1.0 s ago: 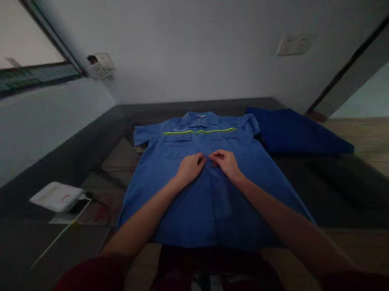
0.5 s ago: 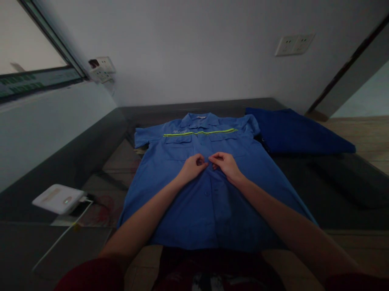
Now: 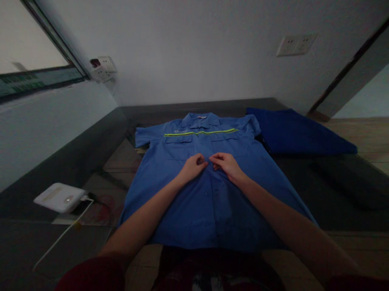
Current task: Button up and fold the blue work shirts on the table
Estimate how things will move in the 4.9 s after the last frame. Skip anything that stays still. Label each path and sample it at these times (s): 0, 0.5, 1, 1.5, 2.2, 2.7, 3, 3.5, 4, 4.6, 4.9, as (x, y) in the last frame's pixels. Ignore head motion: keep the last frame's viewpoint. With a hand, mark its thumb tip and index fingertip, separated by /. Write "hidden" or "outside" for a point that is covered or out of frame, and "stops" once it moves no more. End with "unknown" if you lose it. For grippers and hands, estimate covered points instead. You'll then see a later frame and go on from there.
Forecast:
left hand: (207, 163)/(204, 165) (206, 160)/(204, 164) (208, 166)/(204, 163) (207, 165)/(204, 163) (205, 164)/(208, 158) (202, 165)/(204, 156) (200, 169)/(204, 157) (205, 198)/(208, 194) (205, 198)/(205, 196) (207, 197)/(204, 197) (209, 194)/(208, 194)
right hand: (207, 159)/(210, 160) (209, 160)/(210, 158) (207, 158)/(211, 161) (207, 159)/(211, 161) (211, 161)/(208, 158) (212, 168)/(209, 157) (223, 175)/(217, 170) (214, 204)/(216, 197) (208, 205)/(217, 197) (224, 196)/(222, 197) (223, 190)/(222, 190)

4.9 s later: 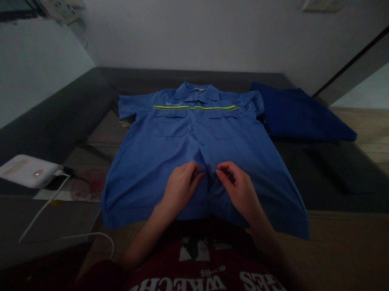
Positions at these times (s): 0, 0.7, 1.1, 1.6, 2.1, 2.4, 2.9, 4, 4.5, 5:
left hand: (202, 174)/(200, 174) (201, 176)/(201, 178) (200, 176)/(202, 177) (202, 176)/(201, 177) (201, 175)/(200, 177) (200, 175)/(200, 178) (200, 174)/(200, 174) (198, 176)/(198, 165) (200, 174)/(198, 173) (200, 175)/(199, 181)
right hand: (217, 171)/(216, 171) (212, 175)/(207, 174) (211, 173)/(206, 172) (210, 173)/(205, 172) (209, 175)/(202, 171) (209, 179)/(203, 171) (210, 171)/(206, 169) (204, 175)/(204, 177) (208, 173)/(206, 178) (207, 173)/(207, 177)

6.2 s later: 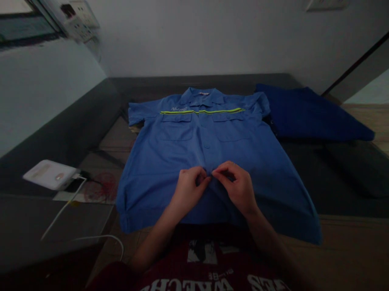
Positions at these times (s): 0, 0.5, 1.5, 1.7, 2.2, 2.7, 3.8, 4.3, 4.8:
left hand: (209, 178)/(206, 184) (208, 177)/(208, 178) (210, 178)/(206, 181) (210, 176)/(208, 179) (209, 178)/(209, 181) (206, 191)/(207, 189) (218, 212)/(217, 202) (213, 206)/(210, 205) (211, 193)/(205, 196)
right hand: (214, 172)/(214, 176) (216, 172)/(213, 172) (212, 171)/(215, 175) (215, 171)/(215, 172) (215, 174)/(212, 176) (229, 203)/(220, 199) (226, 206)/(221, 191) (228, 199)/(222, 192) (229, 185)/(229, 185)

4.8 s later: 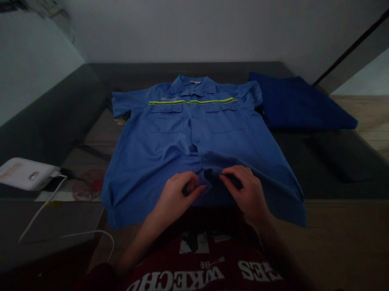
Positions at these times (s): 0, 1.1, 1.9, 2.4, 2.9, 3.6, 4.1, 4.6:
left hand: (202, 185)/(196, 189) (209, 188)/(205, 197) (207, 188)/(207, 191) (206, 187)/(208, 190) (204, 187)/(208, 187) (199, 190)/(207, 187) (200, 192)/(207, 189) (209, 189)/(204, 194)
right hand: (221, 176)/(221, 176) (217, 187)/(213, 186) (220, 182)/(213, 183) (219, 185)/(208, 181) (218, 184)/(212, 185) (213, 187)/(213, 187) (207, 190)/(209, 189) (210, 189)/(213, 194)

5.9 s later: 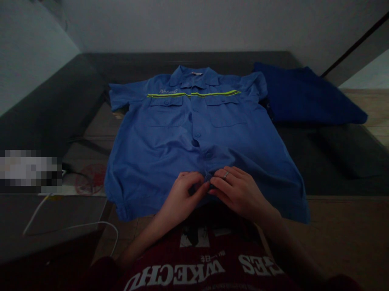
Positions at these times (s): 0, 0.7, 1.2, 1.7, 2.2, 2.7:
left hand: (209, 182)/(202, 194) (208, 186)/(206, 191) (204, 183)/(204, 187) (205, 185)/(207, 185) (191, 170)/(193, 170) (129, 133)/(124, 137)
right hand: (210, 188)/(210, 186) (216, 180)/(217, 188) (217, 177)/(217, 182) (213, 183)/(215, 186) (230, 168)/(228, 167) (269, 128)/(273, 133)

